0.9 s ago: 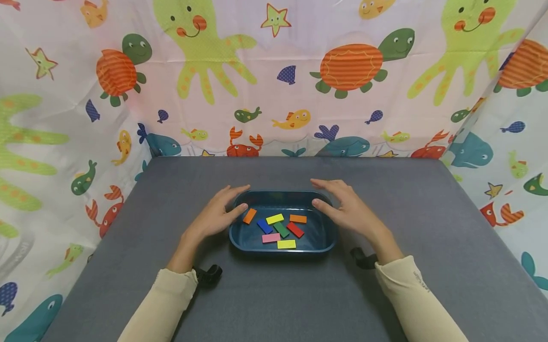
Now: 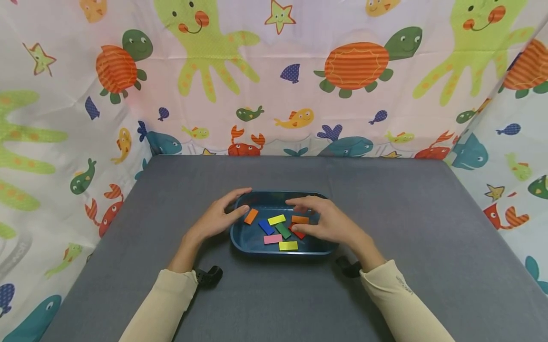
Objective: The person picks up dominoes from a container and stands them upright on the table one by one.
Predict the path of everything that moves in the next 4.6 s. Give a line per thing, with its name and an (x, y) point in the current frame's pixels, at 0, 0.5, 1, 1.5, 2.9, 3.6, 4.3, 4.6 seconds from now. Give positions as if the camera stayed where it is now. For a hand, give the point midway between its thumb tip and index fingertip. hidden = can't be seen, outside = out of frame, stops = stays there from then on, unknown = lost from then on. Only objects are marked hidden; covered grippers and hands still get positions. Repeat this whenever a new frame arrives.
right hand: (292, 216) (286, 214) (283, 218) (280, 218) (280, 223) (277, 226) (278, 227) (280, 220)

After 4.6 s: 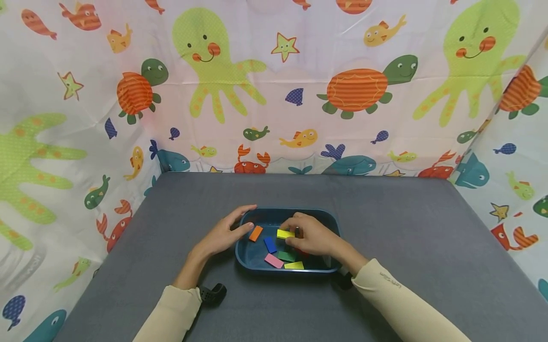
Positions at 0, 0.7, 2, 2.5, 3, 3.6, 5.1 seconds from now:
yellow domino: (285, 234) (324, 207) (362, 234) stops
right hand: (285, 235) (325, 210) (361, 238) (362, 236) (357, 218) (321, 221) (303, 231)

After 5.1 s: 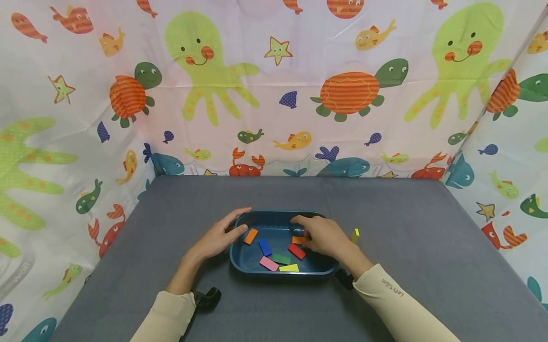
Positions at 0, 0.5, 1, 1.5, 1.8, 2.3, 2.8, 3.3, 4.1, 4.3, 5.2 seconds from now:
orange domino: (300, 240) (297, 241) (296, 242) (294, 235) (301, 228) (327, 215) (363, 207) (370, 229) (364, 235) (365, 235) hidden
right hand: (298, 233) (295, 239) (294, 242) (292, 236) (299, 228) (327, 217) (362, 210) (369, 230) (364, 237) (364, 237) (339, 219)

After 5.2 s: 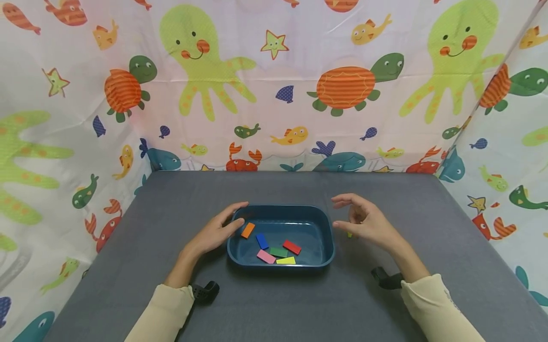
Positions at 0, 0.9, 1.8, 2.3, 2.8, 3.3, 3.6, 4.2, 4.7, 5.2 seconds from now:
red domino: (292, 247) (292, 247) (292, 247) (288, 244) (285, 241) (283, 241) (284, 241) (282, 240) (284, 235) (302, 221)
right hand: (335, 213) (297, 226) (290, 239) (289, 243) (288, 236) (284, 236) (284, 241) (282, 241) (284, 236) (303, 223)

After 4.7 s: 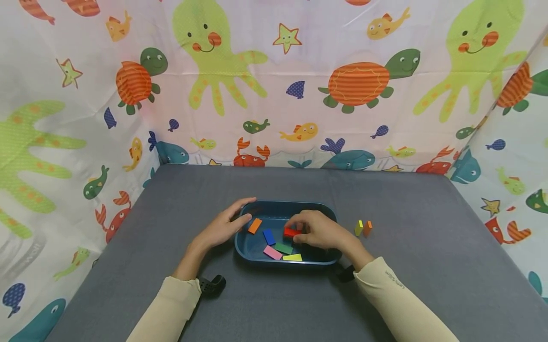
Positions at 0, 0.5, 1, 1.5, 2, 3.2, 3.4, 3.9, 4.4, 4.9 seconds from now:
red domino: (292, 233) (311, 219) (351, 203) (381, 211) (378, 227) stops
right hand: (291, 233) (312, 221) (350, 207) (379, 214) (376, 228) (376, 228) (379, 220) (356, 207) (299, 225) (278, 249)

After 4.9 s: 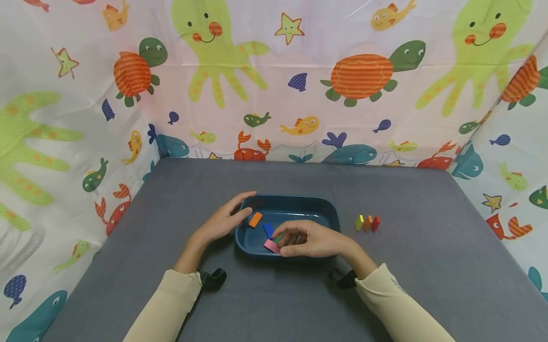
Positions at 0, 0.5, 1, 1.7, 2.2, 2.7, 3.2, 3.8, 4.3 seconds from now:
yellow domino: (293, 248) (292, 244) (292, 240) (294, 232) stops
green domino: (282, 240) (283, 238) (284, 235) (284, 228) stops
right hand: (279, 244) (274, 251) (279, 243) (289, 241) (289, 229) (293, 225) (295, 228) (294, 235) (292, 234)

